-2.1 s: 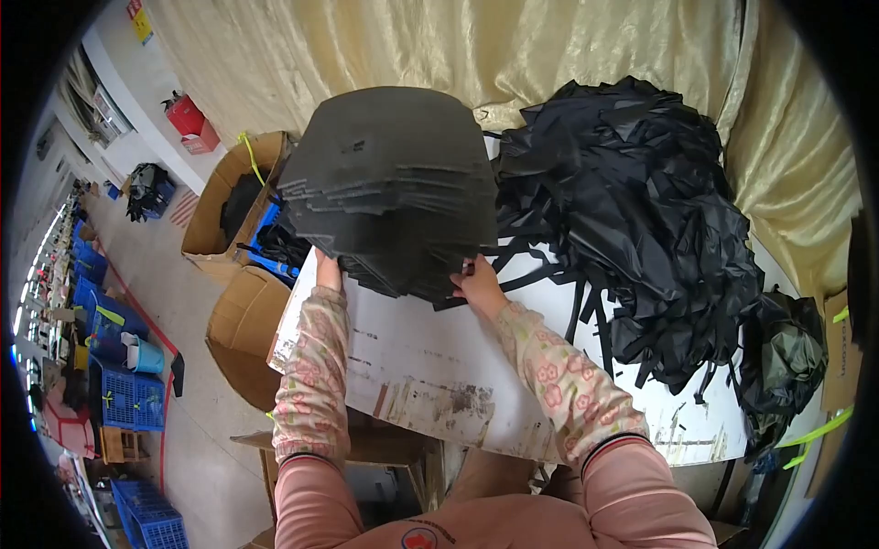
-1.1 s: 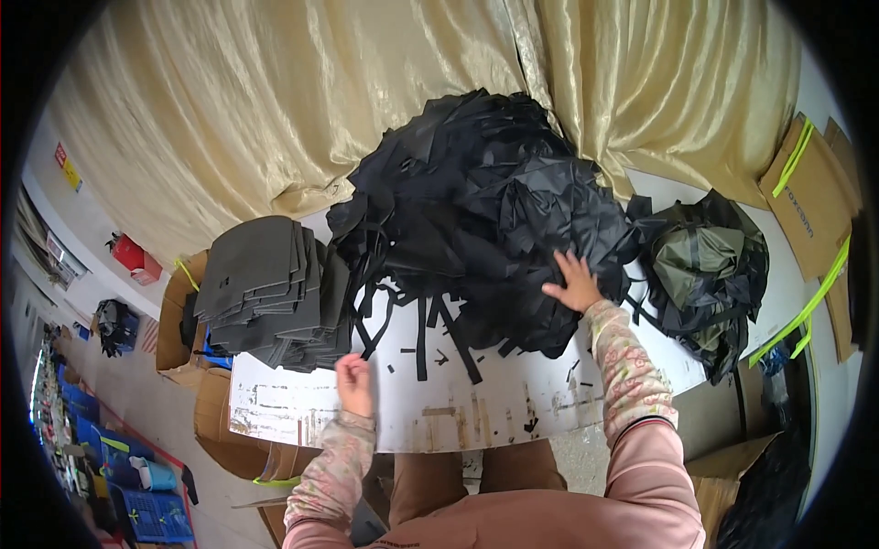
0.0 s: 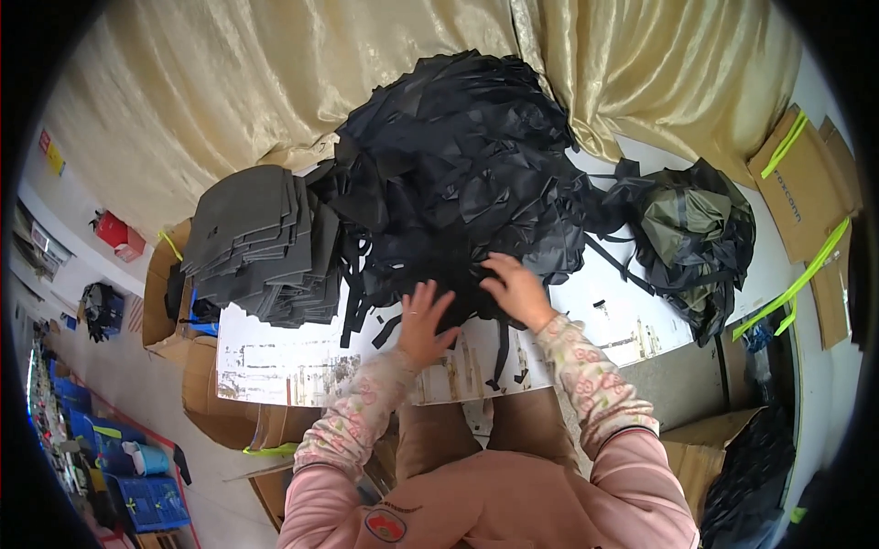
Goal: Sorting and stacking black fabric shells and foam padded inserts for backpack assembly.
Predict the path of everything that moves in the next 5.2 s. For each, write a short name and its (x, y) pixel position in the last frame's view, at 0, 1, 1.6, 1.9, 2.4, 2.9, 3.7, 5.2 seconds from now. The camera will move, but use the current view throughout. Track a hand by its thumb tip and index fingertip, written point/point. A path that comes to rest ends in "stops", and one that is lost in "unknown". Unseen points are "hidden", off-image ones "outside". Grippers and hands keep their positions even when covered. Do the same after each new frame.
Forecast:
black fabric shell with strap: (460, 281) (450, 212) (453, 364) (449, 365) (451, 390) (454, 391) (445, 382) (416, 385)
left hand: (457, 328)/(447, 291) (471, 252)/(400, 222) (314, 337)/(308, 330) (330, 377)/(334, 367) (361, 385)/(366, 376) (359, 381)/(361, 372) (348, 389)/(354, 380) (299, 371)/(305, 353)
right hand: (490, 284)/(492, 263) outside (684, 123)/(655, 115) (603, 351)/(604, 351) (497, 316)/(499, 284) (552, 408)/(542, 385) (585, 321)/(586, 325) (502, 393)/(492, 342)

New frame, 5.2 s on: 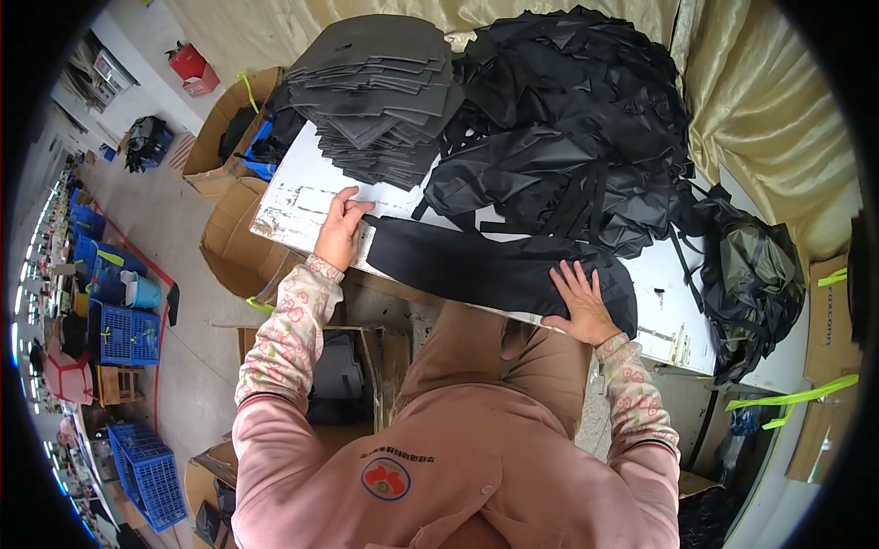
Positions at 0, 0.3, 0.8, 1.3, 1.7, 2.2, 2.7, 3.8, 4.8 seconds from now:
black fabric shell with strap: (494, 270) (495, 272) (505, 276) (550, 273) (579, 309) (579, 309) (480, 270) (496, 265) (496, 265)
gray foam insert: (368, 44) (368, 44) (379, 47) (396, 6) (576, 230) (550, 217) (578, 288) (576, 293) (601, 307)
left hand: (355, 226)/(372, 208) (391, 216)/(412, 199) (352, 80)/(345, 47) (362, 83)/(368, 59) (496, 262)/(527, 224) (479, 254)/(480, 187) (336, 219)/(333, 210) (559, 320)/(563, 310) (538, 355)/(563, 319)
right hand: (545, 327)/(556, 273) (508, 279)/(519, 234) (479, 238)/(473, 235) (501, 244)/(500, 240) (521, 255)/(525, 238) (612, 263)/(605, 251) (613, 318)/(614, 311) (613, 324)/(618, 317) (563, 225)/(568, 202)

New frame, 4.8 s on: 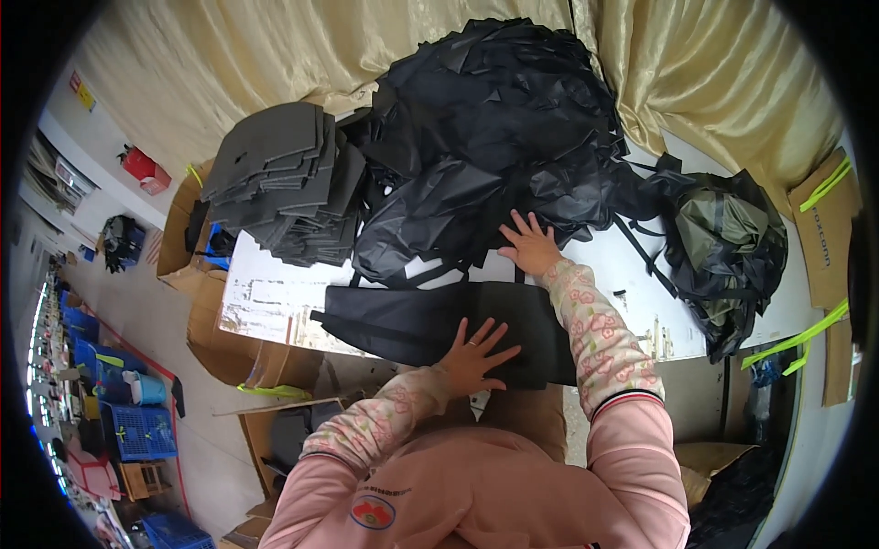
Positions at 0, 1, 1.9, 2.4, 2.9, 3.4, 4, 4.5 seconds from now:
black fabric shell with strap: (426, 220) (467, 198) (418, 139) (582, 293) (608, 283) (500, 260) (467, 316) (447, 326)
left hand: (503, 391)/(519, 350) (410, 216)/(408, 206) (290, 84)/(269, 68) (525, 302)/(541, 269) (492, 305)/(511, 289) (326, 245)/(326, 234) (351, 337)/(360, 319) (426, 360)/(438, 339)
right hand: (501, 254)/(502, 229) (512, 346)/(523, 308) (516, 203)/(513, 189) (615, 253)/(607, 247) (683, 204)/(678, 198) (649, 244)/(646, 236) (550, 378)/(549, 347) (477, 328)/(466, 298)

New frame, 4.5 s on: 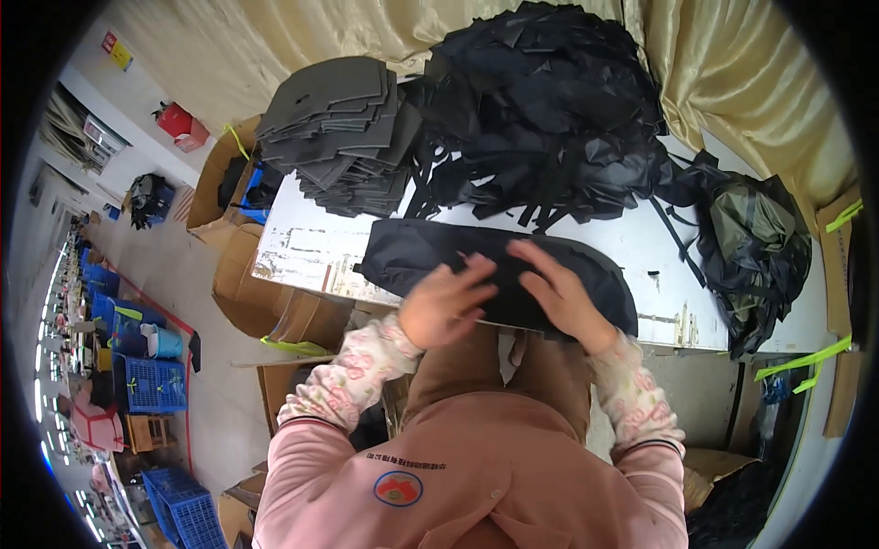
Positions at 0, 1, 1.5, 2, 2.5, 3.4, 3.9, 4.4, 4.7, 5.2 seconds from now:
black fabric shell with strap: (497, 277) (497, 277) (492, 304) (473, 272) (463, 272) stops
gray foam insert: (320, 91) (437, 123) (546, 244) (564, 291) (573, 291) (577, 286) (576, 301) stops
black fabric shell with strap: hidden hidden hidden hidden hidden hidden hidden (500, 184) (470, 169) (296, 159)
left hand: (470, 312)/(486, 291) (387, 186)/(385, 152) (463, 264)/(503, 244) (320, 234)/(313, 223) (517, 346)/(534, 358) (561, 363)/(572, 374) (546, 356)/(565, 317) (461, 223)/(467, 203) (417, 164)/(416, 161) (238, 124)/(257, 103)
right hand: (525, 283)/(516, 254) (500, 272)/(498, 269) (585, 309)/(563, 254) (596, 312)/(599, 303) (613, 313)/(615, 303) (623, 311)/(629, 297) (552, 243)/(549, 231) (476, 241)/(471, 218) (532, 224)/(538, 187) (436, 231)/(446, 146)

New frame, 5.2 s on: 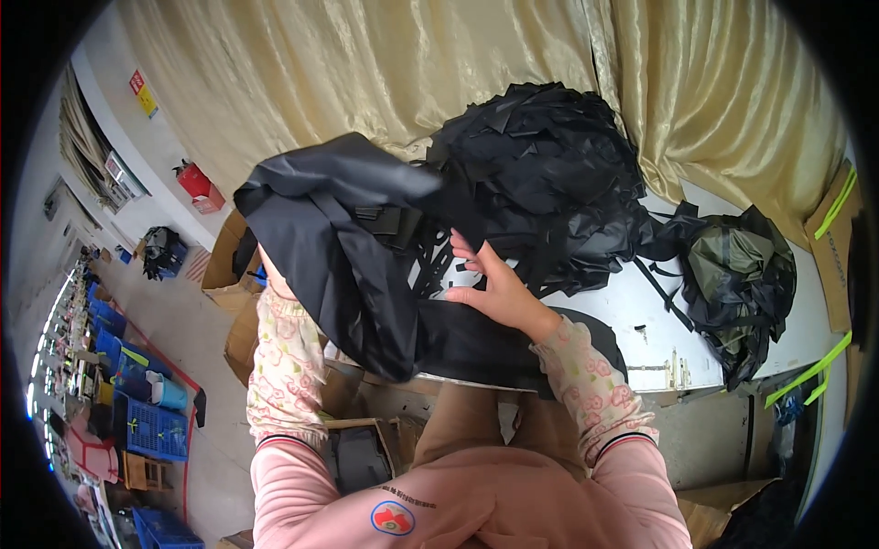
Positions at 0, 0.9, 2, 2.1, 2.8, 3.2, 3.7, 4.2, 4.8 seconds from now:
black fabric shell with strap: (336, 233) (409, 257) (443, 295) (445, 293) (448, 229) (533, 252) (507, 345) (507, 348) (498, 348)
left hand: (290, 196)/(306, 181) (308, 192)/(328, 176) (412, 253)/(420, 241) (415, 245)/(423, 233) (505, 326)/(489, 301) (380, 307)/(387, 295) (424, 361)/(434, 355) (364, 321)/(381, 306) (358, 221)/(346, 183)
right hand: (449, 300)/(458, 231) (493, 353)/(492, 345) (524, 274)/(504, 252) (528, 260)/(508, 239) (402, 85)/(400, 66) (674, 254)/(676, 234) (608, 378)/(616, 351) unknown

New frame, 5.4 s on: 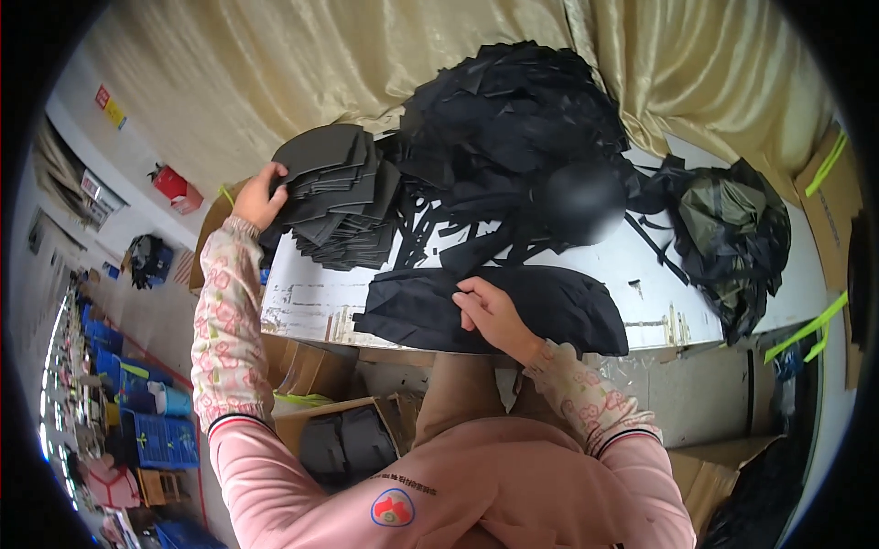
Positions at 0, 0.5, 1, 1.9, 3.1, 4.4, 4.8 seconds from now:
black fabric shell with strap: (492, 310) (510, 314) (462, 308) stops
gray foam insert: (316, 150) (446, 223) (506, 267) (562, 317) (554, 312) (561, 294) (561, 294)
left hand: (281, 192)/(280, 173) (410, 267)/(414, 252) (438, 304)/(469, 272) (381, 322)/(382, 315) (551, 346)/(556, 338) (486, 260)/(469, 222) (461, 211)/(449, 212)
right hand: (458, 299)/(455, 297) (461, 286)/(465, 285) (527, 319)/(503, 292) (598, 332)/(604, 322) (601, 329)/(611, 315) (545, 161)/(546, 149) (567, 213)/(567, 178)

